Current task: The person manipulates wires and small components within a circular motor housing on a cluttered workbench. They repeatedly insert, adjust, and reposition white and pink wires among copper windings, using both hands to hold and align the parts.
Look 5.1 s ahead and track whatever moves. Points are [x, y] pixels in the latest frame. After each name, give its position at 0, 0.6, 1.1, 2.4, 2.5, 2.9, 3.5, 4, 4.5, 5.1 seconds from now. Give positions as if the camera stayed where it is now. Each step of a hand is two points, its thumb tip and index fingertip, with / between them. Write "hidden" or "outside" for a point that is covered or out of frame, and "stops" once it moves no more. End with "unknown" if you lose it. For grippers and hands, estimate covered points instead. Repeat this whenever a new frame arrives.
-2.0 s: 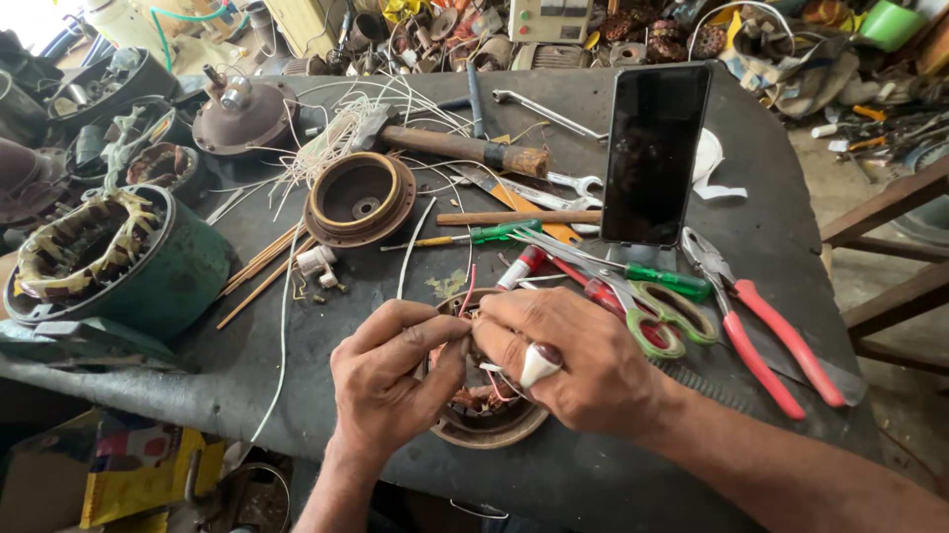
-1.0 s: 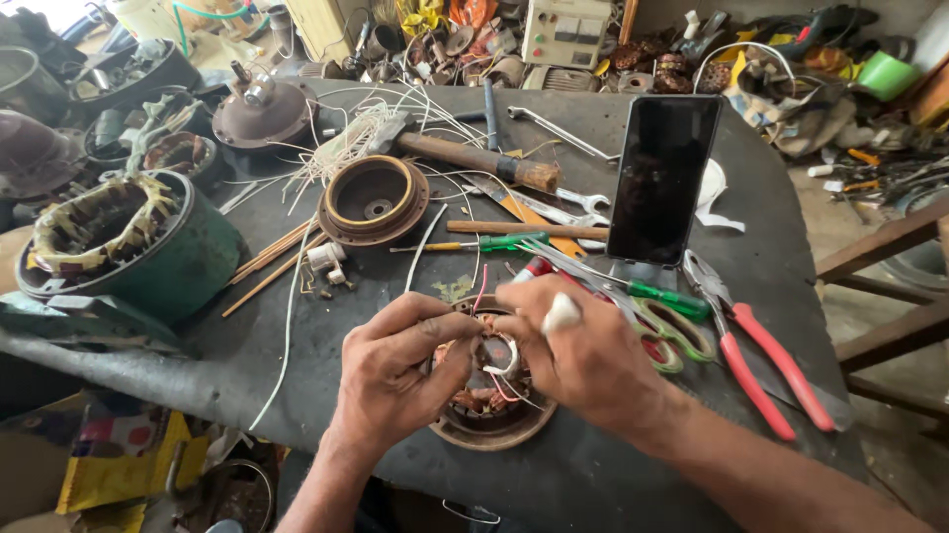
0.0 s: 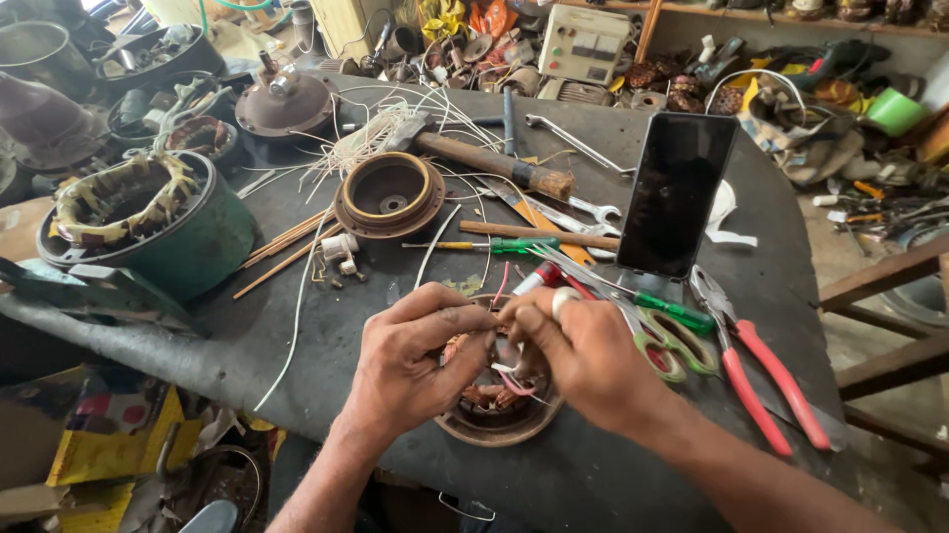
pink wire piece: [512, 386] [512, 386] [512, 386] [512, 386] [512, 386] [512, 386] [512, 386] [506, 382] [501, 379] [504, 406]
left hand: [483, 335]/[490, 319] [482, 334]/[489, 315] [483, 333]/[490, 314] [482, 337]/[489, 318] [478, 335]/[488, 316] [484, 335]/[489, 316] [494, 348]/[454, 325] [472, 337]/[447, 335] [454, 333]/[465, 305] [482, 332]/[505, 309]
right hand: [519, 318]/[508, 320] [508, 340]/[512, 317] [522, 325]/[513, 306] [511, 325]/[494, 340] [515, 318]/[500, 329] [519, 348]/[508, 323] [526, 345]/[528, 335] [511, 447]/[482, 412] [520, 421]/[521, 404] [532, 455]/[529, 440]

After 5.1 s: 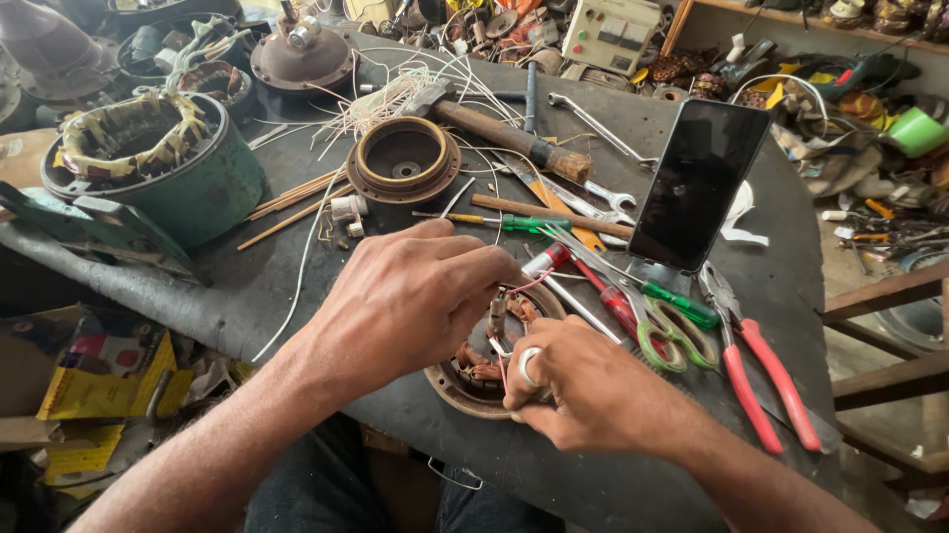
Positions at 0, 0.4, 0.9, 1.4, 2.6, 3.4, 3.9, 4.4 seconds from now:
round motor housing with copper windings: [494, 346] [496, 349] [493, 350] [496, 343] [491, 335] [479, 333] stops
pink wire piece: [503, 370] [507, 390] [506, 400] [504, 404] [474, 454] [466, 466] [447, 440] [446, 434]
left hand: [489, 294]/[514, 272] [497, 297]/[522, 260] [502, 286]/[537, 252] [506, 290]/[542, 254] [487, 385]/[480, 374] [476, 372]/[457, 367] [474, 371]/[459, 371] [463, 366]/[443, 370]
right hand: [524, 422]/[523, 407] [534, 452]/[536, 442] [541, 509]/[544, 497] outside/[566, 524] [519, 523]/[501, 505] [496, 373]/[485, 350] [494, 365]/[484, 335] [488, 366]/[489, 351]

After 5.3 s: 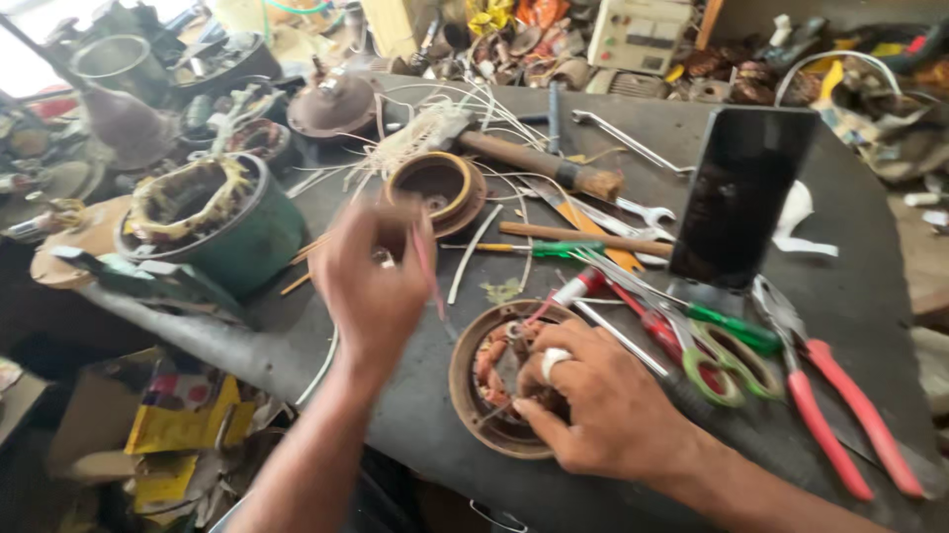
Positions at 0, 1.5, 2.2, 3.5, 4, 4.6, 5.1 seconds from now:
pink wire piece: [427, 274] [519, 198] stops
short white insulating sleeve: hidden [600, 303] [600, 303] [605, 329] [581, 393] [587, 378] [574, 391]
left hand: [418, 222]/[412, 224] [526, 407]/[516, 389] [557, 464]/[468, 300] [545, 418]/[550, 396] [515, 410]/[509, 401] [505, 395]/[498, 390] [501, 388]/[490, 380]
right hand: [522, 411]/[529, 391] [641, 339]/[639, 321] [644, 321]/[632, 298] [591, 346]/[599, 331] [552, 395]/[547, 367] [550, 382]/[554, 366] [544, 391]/[543, 372]

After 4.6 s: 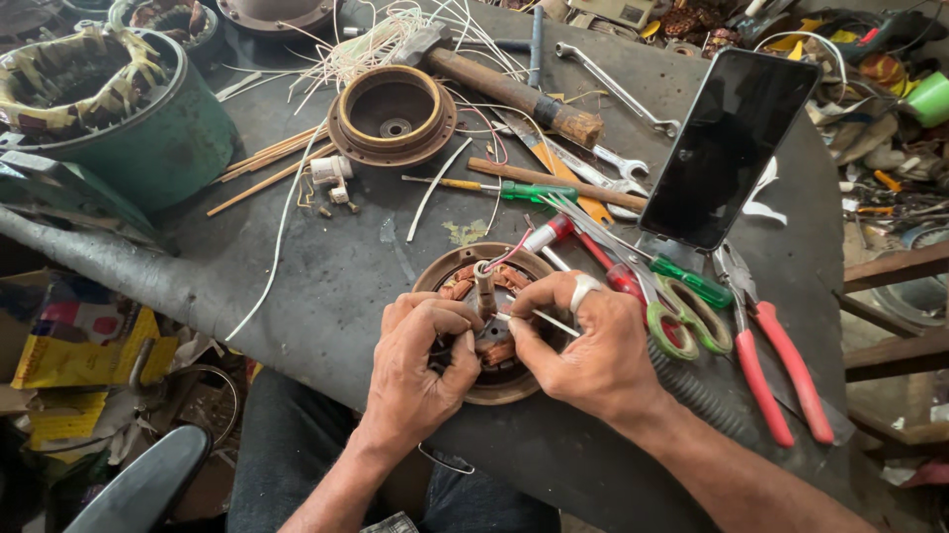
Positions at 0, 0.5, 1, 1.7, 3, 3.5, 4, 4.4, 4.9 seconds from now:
short white insulating sleeve: [555, 323] [540, 335] [559, 318] [565, 312] [567, 313] [544, 354] [579, 316] hidden hidden
left hand: [467, 337]/[462, 331] [464, 329]/[454, 320] [486, 352]/[482, 340] [507, 338]/[489, 335] [484, 345]/[483, 324] [483, 356]/[475, 328] [488, 348]/[487, 326] [476, 345]/[467, 320] [481, 353]/[477, 335]
right hand: [516, 325]/[522, 309] [509, 334]/[511, 314] [519, 327]/[526, 312] [522, 320]/[529, 301] [529, 320]/[530, 300] [508, 360]/[509, 348] [552, 313]/[540, 294] [527, 351]/[509, 315] [511, 334]/[511, 323]

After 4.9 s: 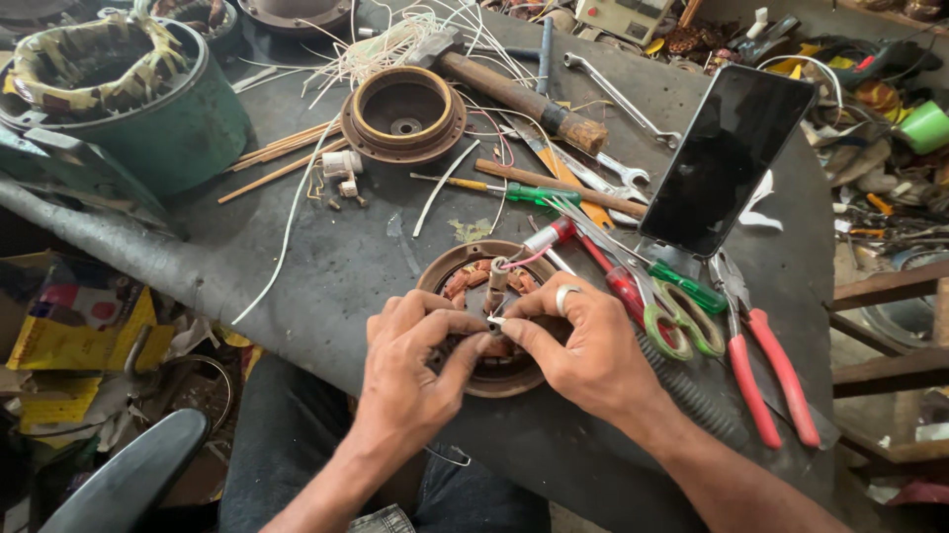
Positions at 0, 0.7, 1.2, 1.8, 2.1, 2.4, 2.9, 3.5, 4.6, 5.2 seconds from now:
short white insulating sleeve: hidden hidden hidden hidden hidden hidden hidden [551, 325] [530, 301] [524, 280]
left hand: [483, 344]/[480, 326] [489, 331]/[479, 316] [488, 340]/[479, 318] [481, 346]/[465, 317] [490, 353]/[486, 326] [487, 354]/[484, 326] [495, 352]/[496, 326] [492, 316]/[483, 311] [429, 322]/[445, 302] [494, 344]/[506, 317]
right hand: [513, 326]/[513, 317] [531, 317]/[510, 311] [529, 325]/[521, 304] [519, 300]/[512, 291] [525, 296]/[517, 293] [521, 330]/[516, 320] [531, 295]/[518, 296] [529, 341]/[525, 325] [521, 328]/[514, 295] [530, 318]/[520, 295]

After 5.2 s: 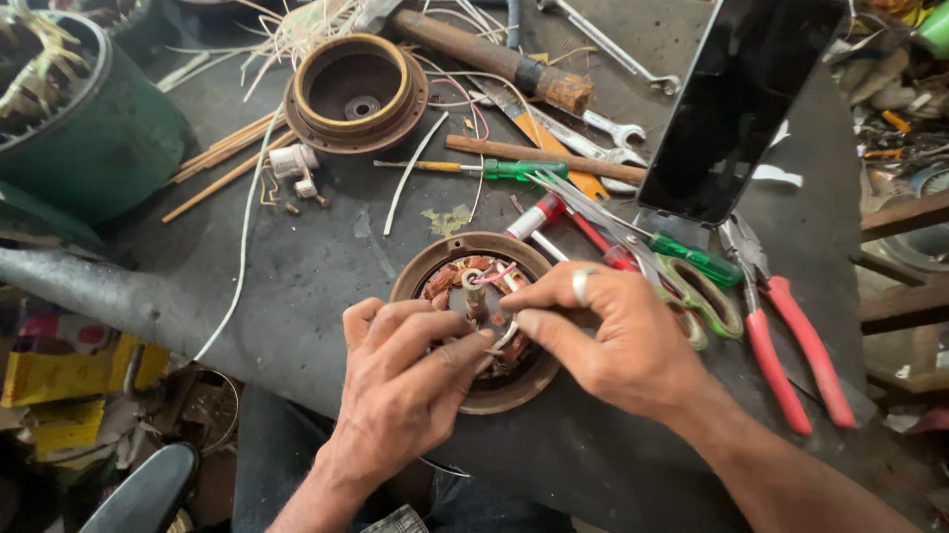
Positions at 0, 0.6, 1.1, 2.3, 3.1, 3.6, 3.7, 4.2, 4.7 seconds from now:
short white insulating sleeve: [512, 283] [497, 299] [506, 295] [561, 239] [556, 251] [554, 258] [550, 266] [565, 287] [568, 281]
left hand: [483, 362]/[493, 334] [491, 348]/[478, 344] [497, 334]/[488, 339] [504, 329]/[499, 313] [509, 331]/[505, 317] [511, 328]/[504, 317] [511, 329]/[504, 318] [512, 328]/[507, 314] [495, 342]/[501, 311]
right hand: [522, 326]/[508, 300] [500, 350]/[492, 337] [506, 355]/[506, 346] [548, 274]/[540, 255] [543, 282]/[532, 279] [538, 292]/[530, 287] [538, 295]/[527, 287] [535, 317]/[530, 301] [543, 309]/[536, 290]

